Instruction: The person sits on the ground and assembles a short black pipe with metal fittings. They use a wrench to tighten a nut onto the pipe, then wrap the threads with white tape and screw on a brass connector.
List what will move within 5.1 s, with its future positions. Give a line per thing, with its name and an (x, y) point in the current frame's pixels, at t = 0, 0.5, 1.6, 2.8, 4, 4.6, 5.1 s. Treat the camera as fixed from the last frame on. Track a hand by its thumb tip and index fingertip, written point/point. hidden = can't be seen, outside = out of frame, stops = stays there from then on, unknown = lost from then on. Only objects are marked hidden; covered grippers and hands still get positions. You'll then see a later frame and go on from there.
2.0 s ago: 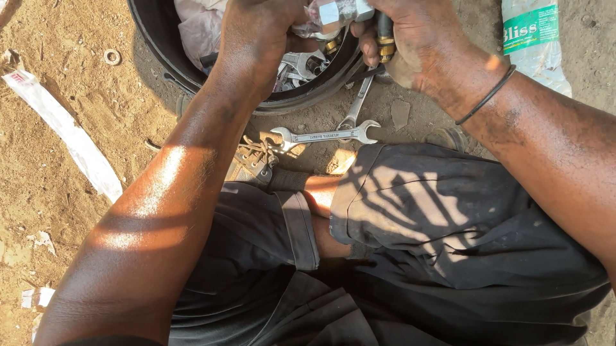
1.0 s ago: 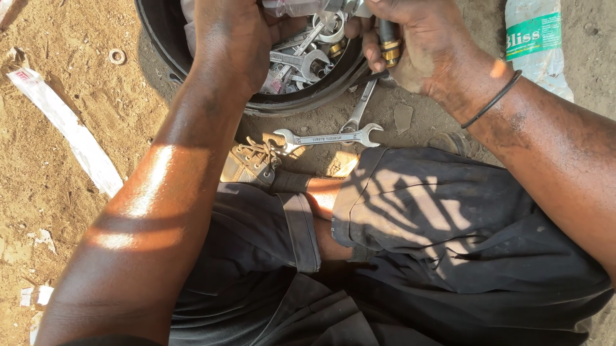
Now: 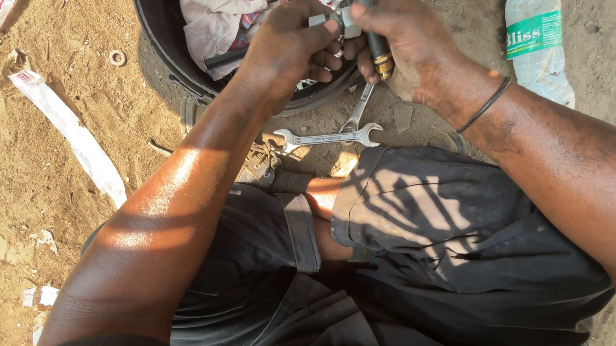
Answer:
short black pipe with brass end: (376, 38) (377, 43) (370, 27) (369, 26) (365, 45) (369, 30) (387, 31)
silver hex nut: (351, 23) (337, 36) (336, 34) (339, 36) (341, 37) (354, 52) (367, 50)
silver hex nut: (319, 23) hidden hidden hidden (309, 31) hidden hidden
grey threaded metal union: (336, 23) hidden hidden hidden (326, 37) (335, 42) (333, 35)
left hand: (334, 22)/(338, 24) (322, 15)/(335, 26) (318, 17)/(328, 30) (322, 16)/(329, 31) (328, 15)/(330, 25) (326, 17)/(335, 29) (319, 18)/(332, 20)
right hand: (359, 7)/(350, 23) (353, 4)/(351, 34) (339, 24)/(344, 34) (342, 16)/(345, 30) (346, 21)/(341, 40) (356, 36)/(350, 38) (362, 25)/(355, 36)

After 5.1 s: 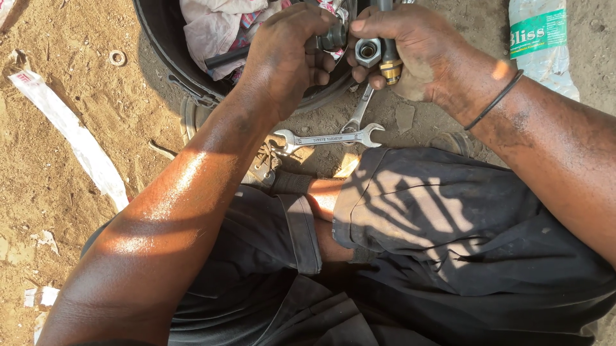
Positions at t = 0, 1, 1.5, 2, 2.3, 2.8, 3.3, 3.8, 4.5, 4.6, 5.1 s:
silver hex nut: hidden (331, 17) (326, 21) (326, 20) (327, 24) (326, 28) (324, 22) (328, 23) (330, 18) (328, 17) (319, 24)
grey threaded metal union: (333, 37) (349, 25) (339, 25) (346, 25) (344, 27) (342, 32) (346, 24) (348, 30) (353, 25) (353, 25) (348, 21)
left hand: (319, 20)/(332, 22) (334, 20)/(342, 9) (327, 13)/(318, 26) (323, 10)/(318, 25) (323, 11)/(320, 29) (324, 13)/(326, 29) (322, 8)/(327, 25) (321, 9)/(327, 25) (321, 5)/(326, 23) (320, 4)/(328, 20) (303, 7)/(321, 13)
right hand: (362, 28)/(355, 38) (365, 12)/(349, 41) (350, 21)/(348, 40) (357, 12)/(354, 39) (353, 14)/(353, 37) (352, 22)/(353, 38) (346, 27)/(349, 33) (354, 19)/(355, 38) (349, 31)/(354, 34) (352, 30)/(357, 35) (357, 24)/(363, 25)

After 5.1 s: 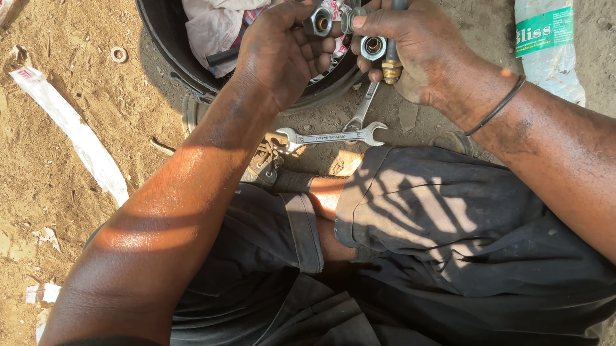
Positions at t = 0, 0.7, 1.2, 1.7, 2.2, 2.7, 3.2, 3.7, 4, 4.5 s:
silver hex nut: (372, 46) (374, 50) (377, 49) (379, 48) (388, 36) (372, 49) (371, 50) stops
silver hex nut: (321, 22) (286, 10) (309, 41) (318, 61) (327, 80) hidden hidden hidden hidden hidden
grey threaded metal union: (349, 19) (360, 22) (362, 22) (365, 19) (365, 12) (357, 22) stops
small brass insert sleeve: (372, 45) (374, 49) (377, 48) (379, 47) (388, 35) (372, 48) (371, 49) stops
crumpled white and pink bag: (217, 27) (217, 27) (217, 27) (217, 27) (217, 27) (220, 22) (218, 15) (218, 13) stops
left hand: (304, 6)/(322, 12) (297, 20)/(293, 18) (305, 52)/(303, 46) (316, 163)/(313, 162) (316, 78)/(318, 74) (277, 41)/(277, 33) (271, 40)/(273, 32) (268, 39)/(273, 31) (268, 31)/(269, 21) (271, 9)/(273, 9)
right hand: (358, 23)/(365, 23) (360, 28)/(370, 29) (362, 29)/(369, 30) (364, 26)/(371, 32) (371, 13)/(374, 18) (354, 28)/(366, 27) (353, 30)/(363, 25) (352, 32)/(360, 24) (351, 33)/(358, 28) (351, 33)/(356, 35)

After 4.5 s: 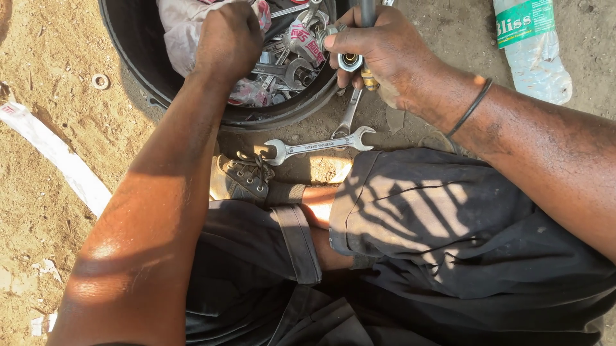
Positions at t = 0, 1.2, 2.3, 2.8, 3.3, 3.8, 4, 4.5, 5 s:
short black pipe with brass end: (368, 31) (356, 27) (338, 33) (332, 39) (327, 43) (308, 62) (311, 63) (315, 56) (289, 72)
silver hex nut: (349, 60) (328, 64) (322, 58) (298, 42) (259, 25) (257, 5) (261, 4) (301, 32) (271, 37)
grey threaded metal union: (333, 34) hidden hidden (301, 79) (252, 74) (255, 72) (253, 69) (275, 87) (261, 78)
small metal ferrule ring: hidden hidden hidden (339, 94) (336, 98) (335, 110) stops
small brass insert sleeve: (349, 59) hidden (334, 67) (329, 78) (330, 85) hidden hidden hidden (325, 99)
crumpled white and pink bag: (194, 31) (194, 57) stops
left hand: (250, 21)/(253, 21) (337, 87)/(325, 44) (326, 79)/(319, 38) (306, 52)/(302, 43) (242, 15)/(255, 26) (241, 6)/(272, 9) (258, 12)/(273, 13) (287, 31)/(303, 30) (249, 9)/(277, 25)
right hand: (330, 42)/(336, 43) (336, 33)/(324, 43) (330, 19)/(313, 43) (324, 23)/(313, 61) (324, 24)/(317, 74) (303, 62)/(315, 96) (305, 58)/(313, 92) (313, 41)/(317, 94) (311, 33)/(299, 86)

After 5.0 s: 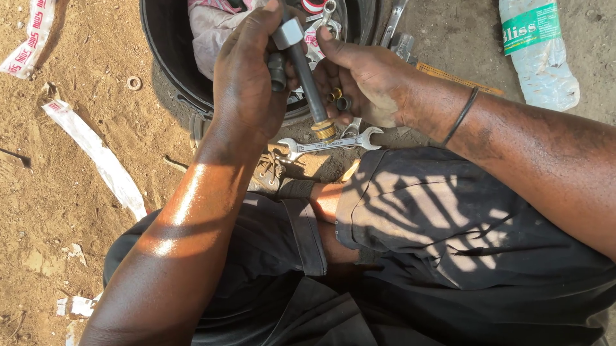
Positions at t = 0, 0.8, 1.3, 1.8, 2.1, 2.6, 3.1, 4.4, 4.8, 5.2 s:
short black pipe with brass end: (301, 67) (303, 71) (280, 44) (287, 101) (290, 96) (313, 94) (287, 54) (303, 71) (304, 73) (291, 83)
silver hex nut: (287, 35) (301, 43) (300, 75) (300, 98) hidden hidden hidden hidden hidden hidden
grey threaded metal union: (276, 72) (320, 94) (338, 68) (336, 61) (338, 58) (343, 67) (349, 76) (363, 65) (357, 74) hidden
small metal ferrule ring: (343, 104) (337, 110) (358, 85) (366, 78) (360, 81) (342, 64) (321, 46) (338, 50) (337, 56) (337, 56)
small brass insert sleeve: (335, 94) (332, 100) (351, 72) (356, 67) (349, 72) hidden hidden hidden hidden hidden
left hand: (268, 10)/(292, 25) (275, 11)/(312, 18) (292, 41)/(291, 40) (307, 79)/(309, 84) (316, 78)/(309, 80) (347, 93)/(339, 78) (324, 58)/(312, 47) (322, 66)/(319, 62) stops
right hand: (323, 33)/(311, 83) (311, 65)/(303, 85) (330, 55)/(326, 57) (334, 48)/(337, 55) (345, 47)/(333, 50) (351, 47)/(342, 46) (337, 35)/(331, 58) (346, 46)/(339, 43) (343, 61)/(334, 51) (339, 61)/(335, 49)

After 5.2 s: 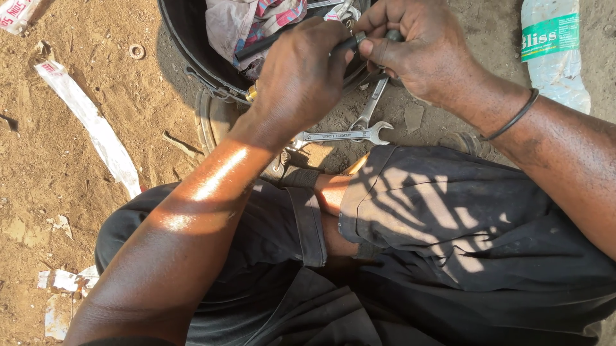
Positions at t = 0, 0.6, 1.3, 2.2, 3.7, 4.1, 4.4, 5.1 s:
short black pipe with brass end: (310, 63) (307, 66) (345, 68) (338, 91) (346, 60) (336, 87) (343, 82) (352, 70)
grey threaded metal union: hidden hidden (397, 75) hidden hidden hidden hidden (405, 89)
small metal ferrule ring: (360, 39) hidden hidden (369, 85) (368, 49) (369, 80) (378, 75) hidden
left hand: (345, 51)/(340, 45) (345, 60)/(341, 49) (354, 77)/(348, 73) (348, 91)/(337, 99) (351, 57)/(343, 75) (348, 86)/(337, 98) (359, 83)/(350, 81) (362, 68)/(349, 69)
right hand: (362, 45)/(359, 32) (360, 43)/(364, 51) (366, 36)/(372, 65) (358, 100)/(370, 81) (367, 66)/(378, 44) (359, 98)/(378, 80) (365, 93)/(383, 79) (375, 49)/(373, 70)

